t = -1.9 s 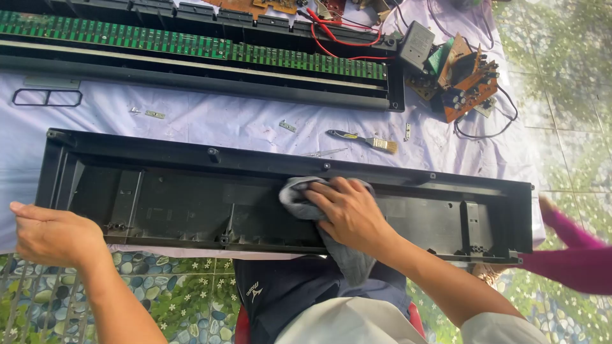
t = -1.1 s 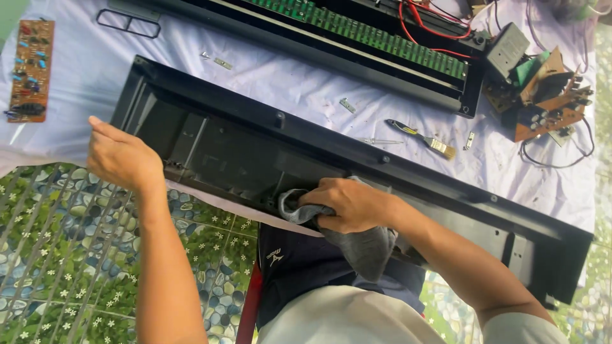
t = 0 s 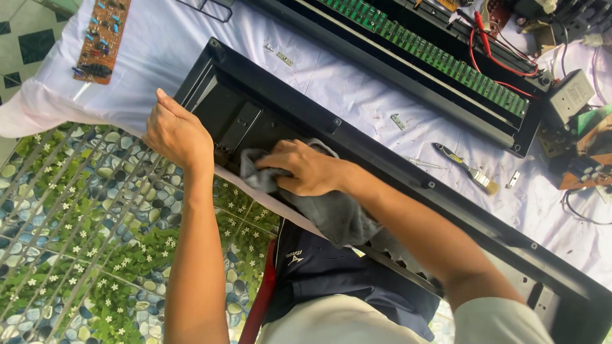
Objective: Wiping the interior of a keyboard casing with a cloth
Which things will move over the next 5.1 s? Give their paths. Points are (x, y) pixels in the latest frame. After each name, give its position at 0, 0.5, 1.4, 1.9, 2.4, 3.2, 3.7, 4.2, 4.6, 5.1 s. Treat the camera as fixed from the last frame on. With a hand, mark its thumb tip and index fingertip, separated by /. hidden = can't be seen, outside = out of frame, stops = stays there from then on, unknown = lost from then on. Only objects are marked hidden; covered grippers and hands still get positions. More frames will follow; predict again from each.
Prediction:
gray cleaning cloth: (316, 196) (323, 196) (297, 181) (313, 187) (333, 185) (320, 169) (377, 221) (367, 207) (409, 243) (427, 246)
right hand: (280, 178)/(258, 169) (290, 182)/(269, 172) (258, 163)/(236, 151) (273, 182)/(259, 170) (300, 166)/(295, 146) (282, 128)/(273, 103) (380, 206)/(382, 181) (356, 180)/(347, 158) (424, 235)/(423, 203) (449, 235)/(455, 211)

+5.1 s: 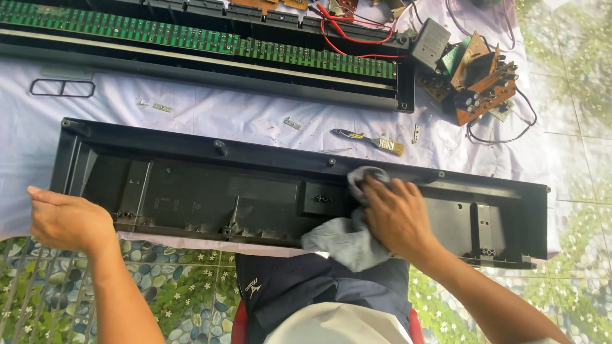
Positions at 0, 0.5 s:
gray cleaning cloth: (352, 226) (328, 219)
right hand: (366, 207)/(363, 184) (303, 210)/(290, 184)

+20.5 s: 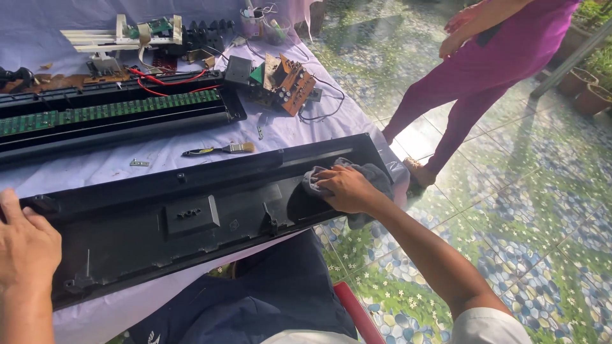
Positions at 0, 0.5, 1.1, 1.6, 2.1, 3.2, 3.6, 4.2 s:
right hand: (324, 194)/(325, 190) (322, 191)/(330, 192) (321, 188)/(329, 190) (312, 197)/(315, 195) (326, 185)/(333, 187) (319, 195)/(320, 192) (321, 191)/(333, 192) (326, 188)/(335, 187)

